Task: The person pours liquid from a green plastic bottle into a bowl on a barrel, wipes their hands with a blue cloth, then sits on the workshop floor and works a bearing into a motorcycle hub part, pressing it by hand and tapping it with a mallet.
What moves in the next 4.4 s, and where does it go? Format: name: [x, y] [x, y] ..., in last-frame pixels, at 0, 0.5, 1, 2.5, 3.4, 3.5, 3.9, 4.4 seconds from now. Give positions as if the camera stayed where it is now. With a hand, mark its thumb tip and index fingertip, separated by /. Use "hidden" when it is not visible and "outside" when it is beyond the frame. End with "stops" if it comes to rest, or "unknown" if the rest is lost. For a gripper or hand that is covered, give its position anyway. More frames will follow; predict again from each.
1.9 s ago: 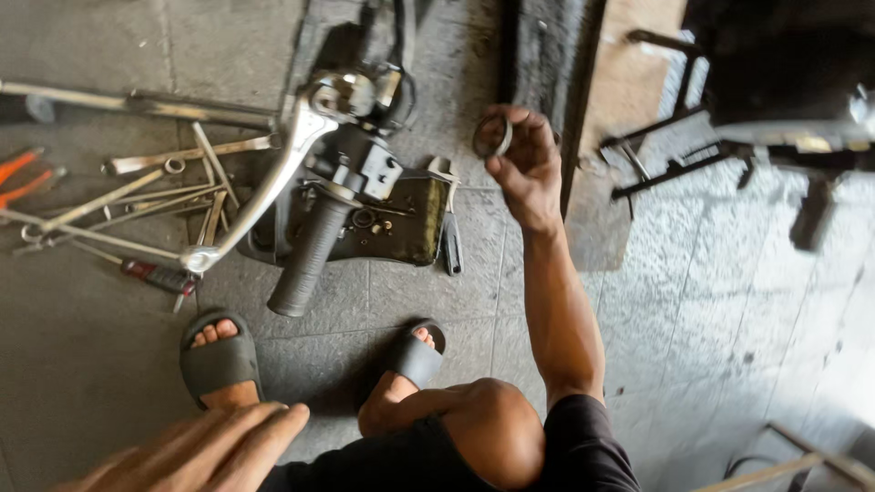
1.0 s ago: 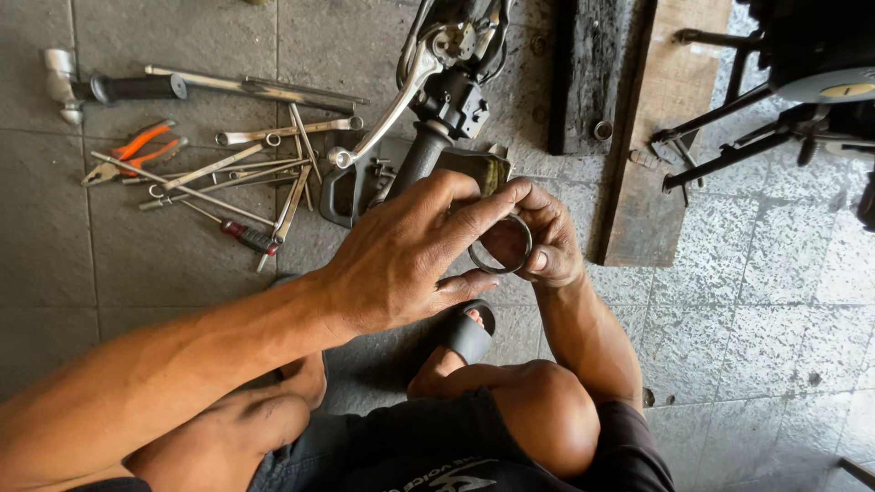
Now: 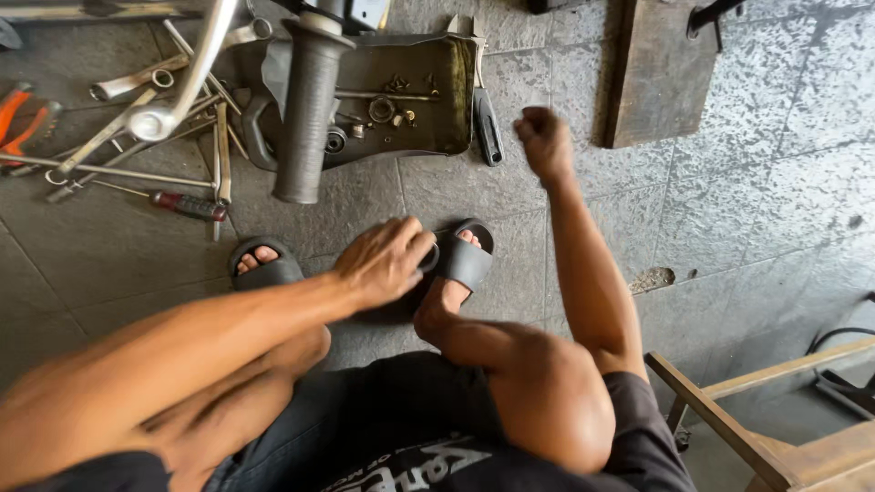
thin metal ring: [427, 256] [412, 191] [412, 190] [416, 207] [425, 212] stops
ball-peen hammer with black handle: outside outside outside [463, 281] [428, 271] [425, 264] [434, 256] [440, 270]
left hand: [418, 273]/[427, 238] [407, 231]/[410, 193] [54, 85]/outside [395, 217]/[430, 192] [414, 208]/[434, 197] [413, 208]/[434, 197] [412, 208]/[433, 195] [411, 215]/[438, 197]
right hand: [511, 111]/[519, 100] [490, 73]/[505, 56] [569, 69]/[571, 65] [434, 279]/[439, 287] [415, 249]/[419, 252] [415, 243]/[422, 245] [421, 241]/[427, 242] [426, 252]/[426, 258]

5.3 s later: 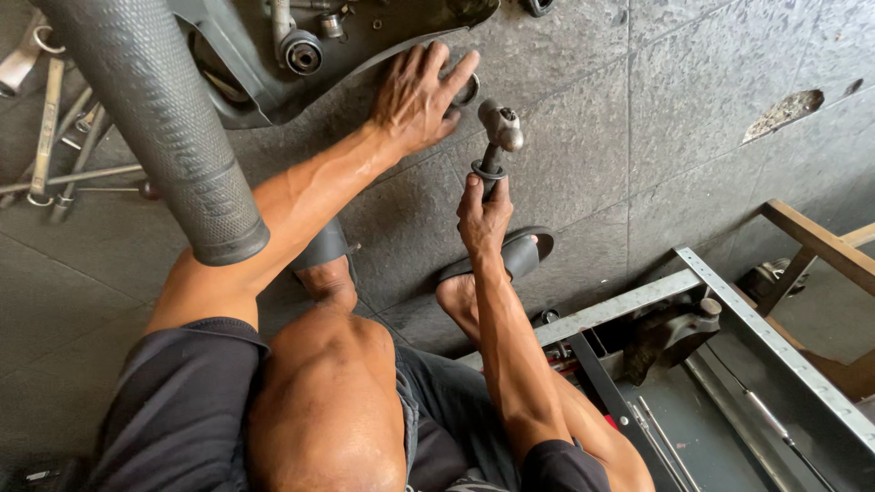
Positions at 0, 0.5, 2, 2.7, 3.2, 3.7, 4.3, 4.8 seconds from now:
thin metal ring: [465, 89] [464, 86] [463, 81] [465, 82] [464, 79] [459, 81] [421, 108] [361, 176]
ball-peen hammer with black handle: [492, 157] [492, 147] [481, 148] [502, 148] [495, 135] [515, 140] [513, 133] [496, 143]
round steel bearing: outside outside outside outside outside outside outside [371, 55]
left hand: [459, 114]/[473, 52] [462, 101]/[473, 53] [452, 83]/[464, 57] [466, 103]/[465, 55] [464, 103]/[463, 60] [455, 106]/[464, 46] [430, 127]/[423, 82] [384, 186]/[367, 152]
right hand: [473, 152]/[473, 153] [470, 141]/[472, 143] [461, 142]/[465, 143] [481, 138]/[479, 145] [473, 122]/[480, 122] [494, 118]/[502, 128] [502, 119]/[534, 92] outside

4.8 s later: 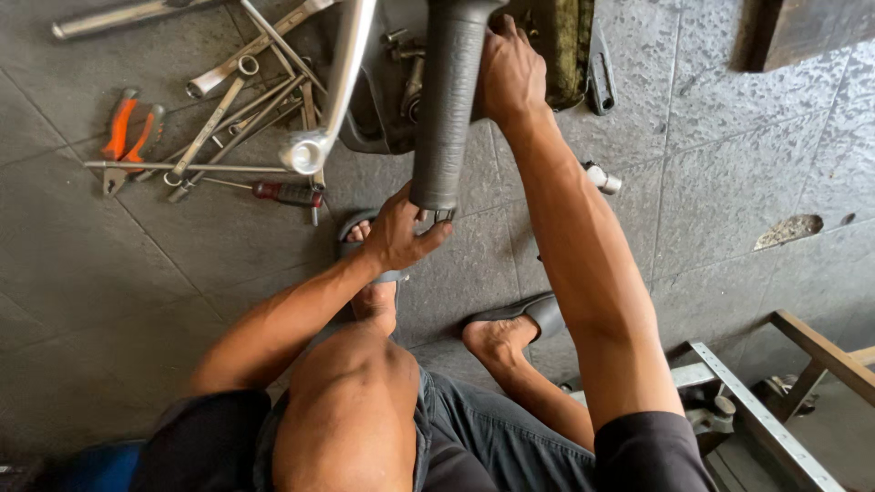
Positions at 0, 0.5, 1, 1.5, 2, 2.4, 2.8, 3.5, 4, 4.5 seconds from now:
thin metal ring: [435, 219] [444, 207] [467, 224] [474, 232] [473, 238] [499, 248] [508, 257] [505, 261] [506, 262] [516, 269]
round steel bearing: [476, 126] [477, 174] [479, 221] [484, 231] [480, 239] [499, 248] [508, 256] [504, 260] [505, 261] [514, 268]
left hand: [453, 230]/[444, 201] [455, 231]/[442, 178] [476, 251]/[468, 194] [479, 270]/[484, 205] [467, 278]/[482, 209] [514, 290]/[507, 210] [515, 296]/[512, 221] [512, 293]/[513, 225] [511, 295]/[515, 227] [512, 299]/[531, 234]
right hand: [468, 41]/outside [520, 118]/[527, 108] [476, 240]/[487, 218] [489, 254]/[490, 208] [475, 275]/[487, 225] [515, 274]/[504, 220] [524, 281]/[506, 239] [516, 271]/[499, 247] [513, 271]/[498, 259] [526, 290]/[507, 265]

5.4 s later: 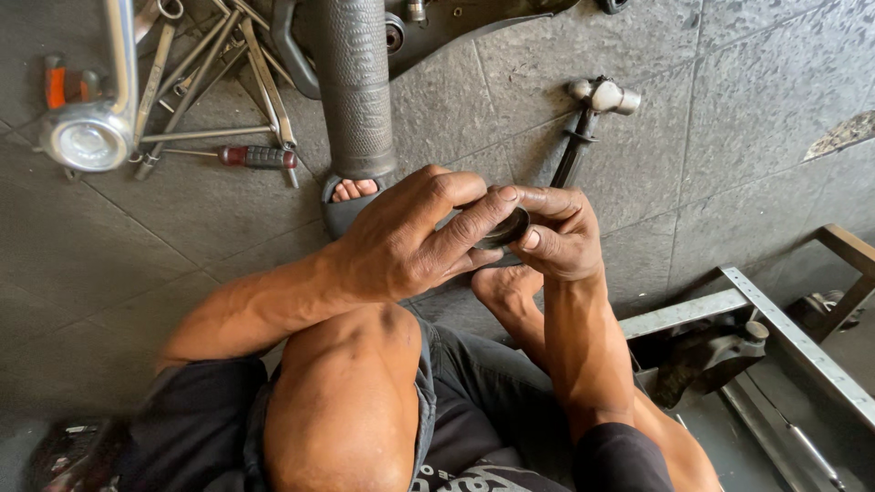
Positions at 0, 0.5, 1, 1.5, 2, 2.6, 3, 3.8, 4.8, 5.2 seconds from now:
thin metal ring: [500, 224] [485, 221] [474, 199] [471, 196] [465, 206] [467, 212] [466, 216] [466, 224] [452, 215] [446, 196]
round steel bearing: [500, 223] [484, 220] [474, 199] [471, 196] [465, 206] [467, 212] [466, 216] [466, 224] [450, 215] [446, 195]
left hand: [503, 251]/[513, 191] [492, 246]/[495, 183] [432, 183]/[494, 164] [438, 141]/[491, 170] [447, 145]/[489, 182] [446, 152]/[478, 196] [440, 155]/[483, 196] [442, 173]/[480, 203] [438, 190]/[465, 189] [405, 182]/[455, 163]
right hand: [529, 238]/[510, 195] [518, 229]/[495, 177] [507, 222]/[503, 164] [459, 244]/[506, 155] [450, 243]/[492, 165] [453, 250]/[489, 174] [445, 256]/[491, 177] [446, 264]/[487, 190] [435, 256]/[475, 175] [431, 237]/[483, 167]

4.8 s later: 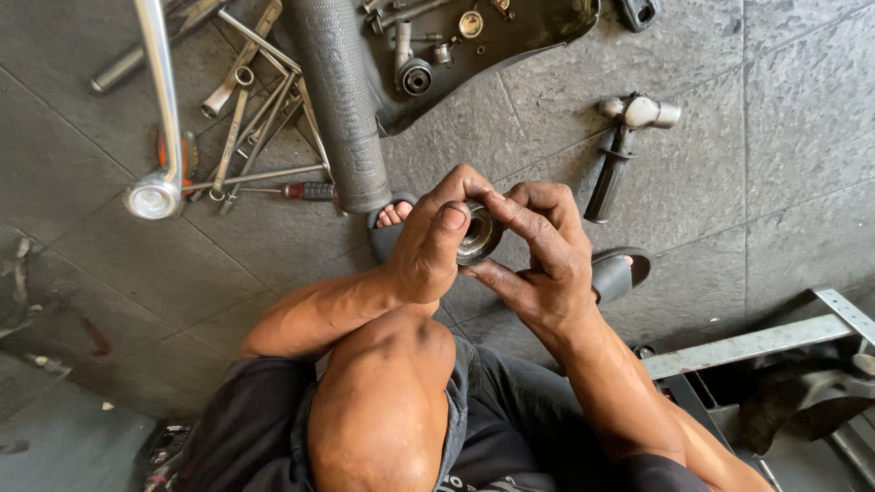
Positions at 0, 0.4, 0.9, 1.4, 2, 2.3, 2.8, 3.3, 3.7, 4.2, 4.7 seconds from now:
thin metal ring: [474, 234] [469, 217] [465, 215] [478, 205] [481, 212] [484, 208] [492, 187] [473, 157] [456, 148] [457, 148] [463, 138]
round steel bearing: [473, 234] [469, 216] [464, 213] [477, 205] [481, 211] [483, 206] [492, 187] [473, 157] [456, 148] [458, 148] [463, 138]
left hand: [456, 211]/[490, 209] [425, 205]/[480, 186] [426, 209]/[470, 185] [445, 192]/[486, 175] [462, 195]/[485, 186] [463, 188]/[478, 182] [470, 180]/[484, 166] [456, 161]/[460, 150] [447, 152]/[439, 140] [444, 144]/[442, 141] [372, 193]/[377, 188]
right hand: [462, 273]/[493, 196] [459, 255]/[500, 188] [458, 255]/[499, 187] [467, 243]/[510, 180] [456, 244]/[502, 179] [460, 247]/[497, 170] [483, 223]/[513, 153] [461, 161]/[470, 114] [459, 153]/[462, 118] [465, 132]/[465, 126] [427, 201]/[443, 201]

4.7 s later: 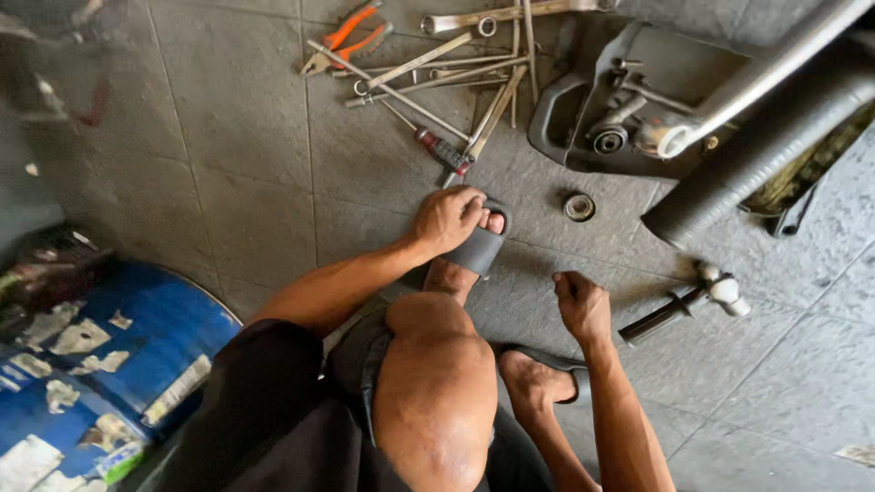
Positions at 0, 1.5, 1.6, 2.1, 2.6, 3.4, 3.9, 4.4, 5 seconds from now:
thin metal ring: [578, 208] [578, 208] [578, 208] [578, 208] [575, 218] [666, 260] [744, 261] [750, 260] [755, 260]
round steel bearing: [580, 206] [580, 206] [580, 206] [580, 206] [575, 218] [665, 260] [743, 259] [749, 260] [754, 260]
T-handle socket wrench: [440, 81] [453, 77] [454, 77] [565, 279] [747, 464] [811, 361] hidden hidden [750, 385]
right hand: [544, 245]/[547, 252] [523, 285]/[524, 283] [517, 285]/[517, 282] [528, 279]/[531, 264] [706, 463]/[693, 461] [739, 329]/[761, 351] unknown

